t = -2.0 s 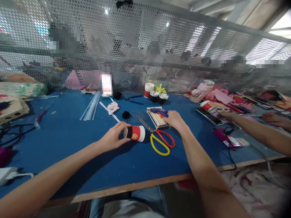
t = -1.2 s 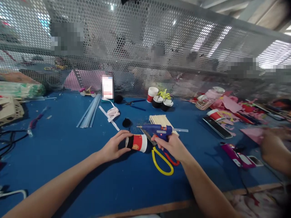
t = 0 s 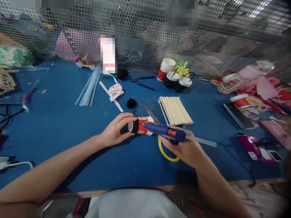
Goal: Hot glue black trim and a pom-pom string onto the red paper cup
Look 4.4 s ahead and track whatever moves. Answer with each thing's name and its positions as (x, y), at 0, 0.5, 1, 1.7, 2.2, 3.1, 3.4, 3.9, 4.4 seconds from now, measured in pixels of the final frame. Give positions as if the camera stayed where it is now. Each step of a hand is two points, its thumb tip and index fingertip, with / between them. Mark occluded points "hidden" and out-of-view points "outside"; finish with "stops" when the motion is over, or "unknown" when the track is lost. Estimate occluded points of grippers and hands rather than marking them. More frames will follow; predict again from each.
blue hot glue gun: (167, 132) (165, 136) (165, 138) (167, 137) (169, 133) (169, 134) (168, 135) (167, 137) (169, 135)
left hand: (134, 133)/(137, 119) (134, 133)/(136, 117) (135, 133)/(137, 117) (134, 132)/(137, 119) (133, 133)/(140, 126) (134, 134)/(139, 123) (135, 135)/(137, 119) (135, 134)/(136, 118) (135, 135)/(138, 121)
right hand: (162, 138)/(164, 137) (163, 141)/(164, 139) (163, 142)/(164, 139) (163, 142)/(164, 139) (163, 139)/(165, 139) (163, 139)/(164, 140) (163, 141)/(165, 140) (163, 144)/(164, 139) (164, 141)/(165, 139)

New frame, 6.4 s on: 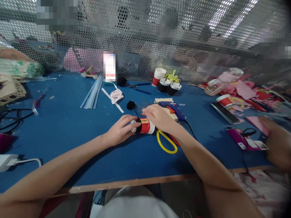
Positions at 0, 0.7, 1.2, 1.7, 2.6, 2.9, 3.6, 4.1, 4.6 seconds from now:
red paper cup with black trim: (143, 126) (144, 128) (147, 132) (146, 131) (144, 130) (146, 132) (145, 130) (144, 127) (141, 123)
blue hot glue gun: (172, 109) (172, 109) (172, 109) (172, 109) (172, 109) (172, 109) (172, 109) (171, 105) (165, 113)
left hand: (134, 132)/(141, 125) (138, 135)/(138, 120) (138, 140)/(142, 123) (137, 137)/(143, 125) (137, 136)/(140, 124) (138, 138)/(143, 126) (135, 136)/(140, 125) (135, 134)/(139, 123) (134, 130)/(137, 120)
right hand: (142, 111)/(145, 120) (145, 105)/(147, 110) (141, 109)/(145, 114) (138, 115)/(142, 118) (138, 115)/(141, 119) (137, 114)/(140, 118) (174, 97)/(174, 100) (174, 112)/(176, 109) (161, 120)/(159, 119)

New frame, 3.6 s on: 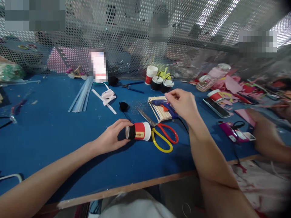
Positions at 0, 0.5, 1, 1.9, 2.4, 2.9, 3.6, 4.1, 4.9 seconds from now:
red paper cup with black trim: (139, 131) (137, 128) (134, 124) stops
blue hot glue gun: (165, 106) (164, 103) (157, 113) (155, 119) (155, 119) (155, 121) (155, 121) (156, 122) (156, 125)
left hand: (129, 139)/(133, 126) (129, 136)/(132, 125) (128, 132)/(130, 121) (127, 130)/(130, 121) (128, 131)/(130, 121) (128, 132)/(130, 120) (128, 132)/(129, 119) (129, 131)/(129, 119) (129, 129)/(128, 119)
right hand: (166, 95)/(166, 98) (168, 110)/(170, 107) (154, 120)/(152, 119) (154, 128)/(150, 125) (160, 126)/(151, 127) (162, 127)/(152, 128) (163, 127)/(151, 130) (163, 129)/(150, 132) (163, 132)/(151, 134)

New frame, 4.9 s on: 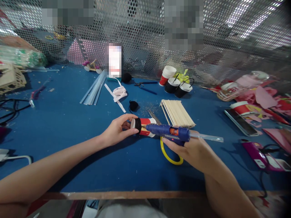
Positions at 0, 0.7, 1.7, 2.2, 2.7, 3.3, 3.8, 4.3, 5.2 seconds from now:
red paper cup with black trim: (143, 127) (145, 129) (143, 125) (143, 126) (144, 127) (145, 127) (145, 128) (149, 134) (149, 141)
blue hot glue gun: (171, 132) (172, 128) (172, 131) (172, 130) (172, 127) (182, 108) (178, 108) (183, 115) (183, 115)
black yarn ball with string: (133, 106) (133, 106) (133, 106) (133, 106) (133, 106) (133, 106) (133, 106) (135, 110) (140, 116)
left hand: (138, 131)/(138, 119) (138, 138)/(142, 125) (137, 131)/(137, 119) (138, 132)/(138, 119) (138, 136)/(141, 123) (137, 136)/(141, 125) (137, 136)/(141, 125) (140, 143)/(144, 134) (141, 145)/(142, 130)
right hand: (176, 141)/(162, 140) (178, 138)/(164, 135) (168, 141)/(162, 140) (178, 140)/(161, 138) (174, 137)/(162, 135) (175, 120)/(176, 113) (180, 111)/(185, 113) unknown

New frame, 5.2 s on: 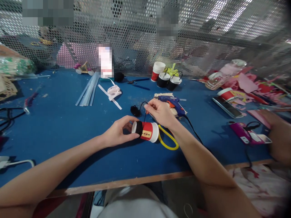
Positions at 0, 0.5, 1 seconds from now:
right hand: (145, 105)/(148, 109) (140, 114)/(144, 118) (140, 114)/(144, 119)

